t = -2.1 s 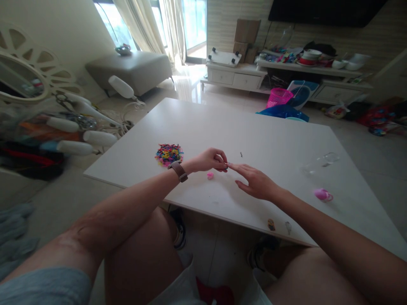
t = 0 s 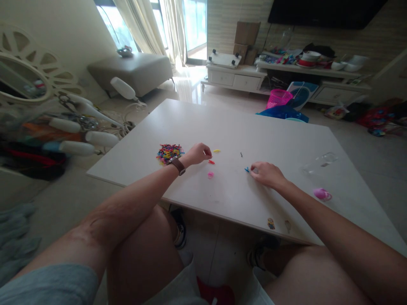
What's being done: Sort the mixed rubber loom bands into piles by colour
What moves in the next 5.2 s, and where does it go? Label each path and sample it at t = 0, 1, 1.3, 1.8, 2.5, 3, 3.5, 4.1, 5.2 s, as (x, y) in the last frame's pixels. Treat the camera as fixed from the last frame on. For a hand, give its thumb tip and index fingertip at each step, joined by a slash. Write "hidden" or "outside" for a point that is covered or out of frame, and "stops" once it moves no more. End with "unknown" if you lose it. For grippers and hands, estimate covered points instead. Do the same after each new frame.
blue loom band: hidden hidden hidden hidden hidden (202, 152) (229, 164) (245, 166) (247, 169)
left hand: (210, 158)/(211, 158) (186, 149)/(185, 147) (185, 154)/(182, 151) (185, 154)/(183, 153) (185, 151)/(184, 148) (204, 153)/(203, 150) (232, 163)/(229, 161) (223, 163)/(220, 160) (212, 165)/(214, 166)
right hand: (252, 172)/(251, 172) (252, 173)/(251, 174) (252, 173)/(251, 174) (252, 172)/(251, 174) (252, 173)/(251, 174) (248, 169)/(244, 162) (238, 180)/(226, 167) (249, 170)/(244, 167) (255, 170)/(252, 167)

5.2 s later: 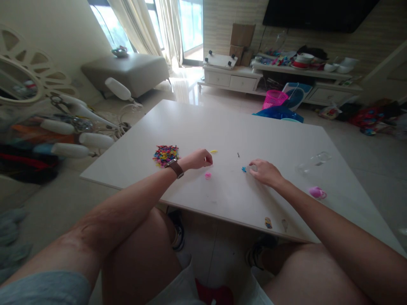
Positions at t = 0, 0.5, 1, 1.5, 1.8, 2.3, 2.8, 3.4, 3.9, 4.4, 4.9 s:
pink loom band: (211, 165) (209, 172) (210, 172) (212, 176) stops
left hand: (209, 165)/(211, 166) (207, 172)/(209, 172) (207, 170)/(209, 170) (211, 179)/(214, 176) (209, 178)/(211, 177) (182, 152)/(183, 149) (175, 160)/(176, 159) (176, 155)/(179, 154) stops

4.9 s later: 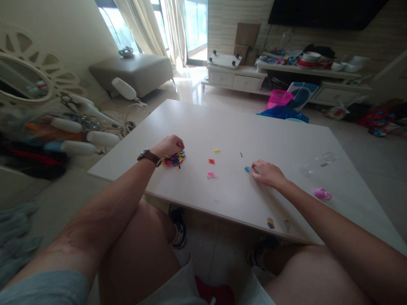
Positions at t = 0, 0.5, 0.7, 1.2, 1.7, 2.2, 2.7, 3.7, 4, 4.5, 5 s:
black loom band: hidden hidden hidden hidden (220, 161) (230, 162) (229, 164) (240, 158) (245, 155) stops
left hand: (181, 151)/(183, 150) (182, 152)/(185, 151) (184, 154)/(187, 153) (191, 157)/(193, 156) (221, 165)/(221, 162) (231, 165)/(230, 162) (228, 168)/(229, 164) (212, 150)/(212, 149) (214, 150)/(215, 149) (210, 146)/(212, 145) (186, 138)/(186, 137)
right hand: (253, 172)/(253, 170) (254, 172)/(253, 170) (254, 172)/(253, 170) (254, 173)/(252, 170) (237, 177)/(227, 164) (238, 178)/(226, 166) (237, 181)/(225, 167) (245, 171)/(238, 158) (247, 167)/(245, 155) (242, 163)/(241, 154) (250, 163)/(249, 159)

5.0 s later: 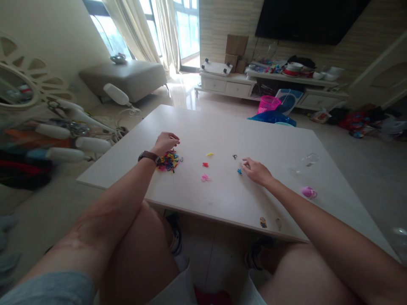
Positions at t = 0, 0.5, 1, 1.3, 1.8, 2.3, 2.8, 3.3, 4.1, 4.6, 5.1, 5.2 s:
blue loom band: hidden hidden hidden (197, 156) (221, 164) (224, 164) (225, 162) (240, 165) (240, 171) (240, 171) (240, 171) hidden
left hand: (179, 143)/(179, 142) (176, 163)/(177, 161) (180, 155)/(180, 155) (196, 157)/(196, 156) (219, 165)/(220, 166) (221, 164)/(224, 166) (222, 165)/(224, 165) (215, 159)/(216, 159) (207, 152)/(208, 152) (208, 152)/(208, 152) (190, 142)/(190, 142) (186, 143)/(186, 143)
right hand: (243, 166)/(242, 161) (244, 167)/(242, 164) (244, 167)/(242, 164) (239, 167)/(236, 162) (232, 179)/(220, 165) (233, 179)/(222, 163) (234, 177)/(223, 163) (242, 167)/(239, 165) (241, 170)/(238, 171) (243, 169)/(240, 168) (247, 168)/(244, 166) (248, 170)/(246, 168)

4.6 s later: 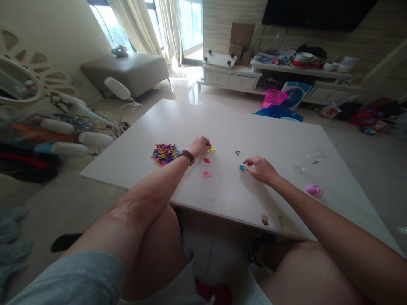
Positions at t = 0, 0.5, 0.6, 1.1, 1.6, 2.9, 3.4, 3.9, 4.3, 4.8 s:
pink loom band: hidden hidden hidden hidden hidden hidden (202, 155) (212, 171) (206, 174) (206, 174)
left hand: (210, 148)/(210, 148) (192, 137)/(192, 138) (188, 138)/(188, 138) (179, 157)/(180, 155) (178, 160)/(179, 158) (184, 154)/(183, 154) (201, 155)/(203, 156) (212, 173)/(214, 173) (207, 173)/(208, 175) (206, 155)/(206, 154)

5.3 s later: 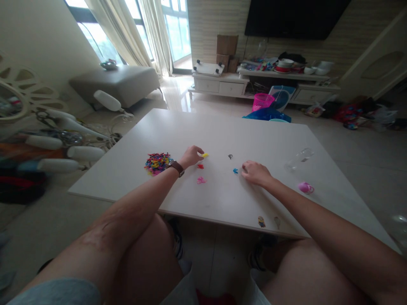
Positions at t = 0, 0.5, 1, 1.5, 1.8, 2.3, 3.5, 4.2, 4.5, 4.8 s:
black loom band: hidden hidden hidden hidden hidden hidden (192, 154) (210, 165) (215, 168) (217, 169)
left hand: (203, 159)/(203, 155) (176, 157)/(180, 154) (170, 164)/(174, 163) (171, 163)/(174, 162) (171, 163)/(175, 162) (170, 157)/(175, 154) (191, 155)/(191, 152) (207, 165)/(210, 163) (212, 167)/(215, 165) (214, 168)/(217, 165)
right hand: (243, 172)/(243, 171) (243, 172)/(243, 170) (242, 172)/(243, 171) (241, 171)/(241, 170) (242, 167)/(241, 164) (241, 165)/(239, 163) (232, 170)/(226, 159) (226, 183)/(214, 168) (225, 184)/(213, 172) (225, 184)/(214, 176)

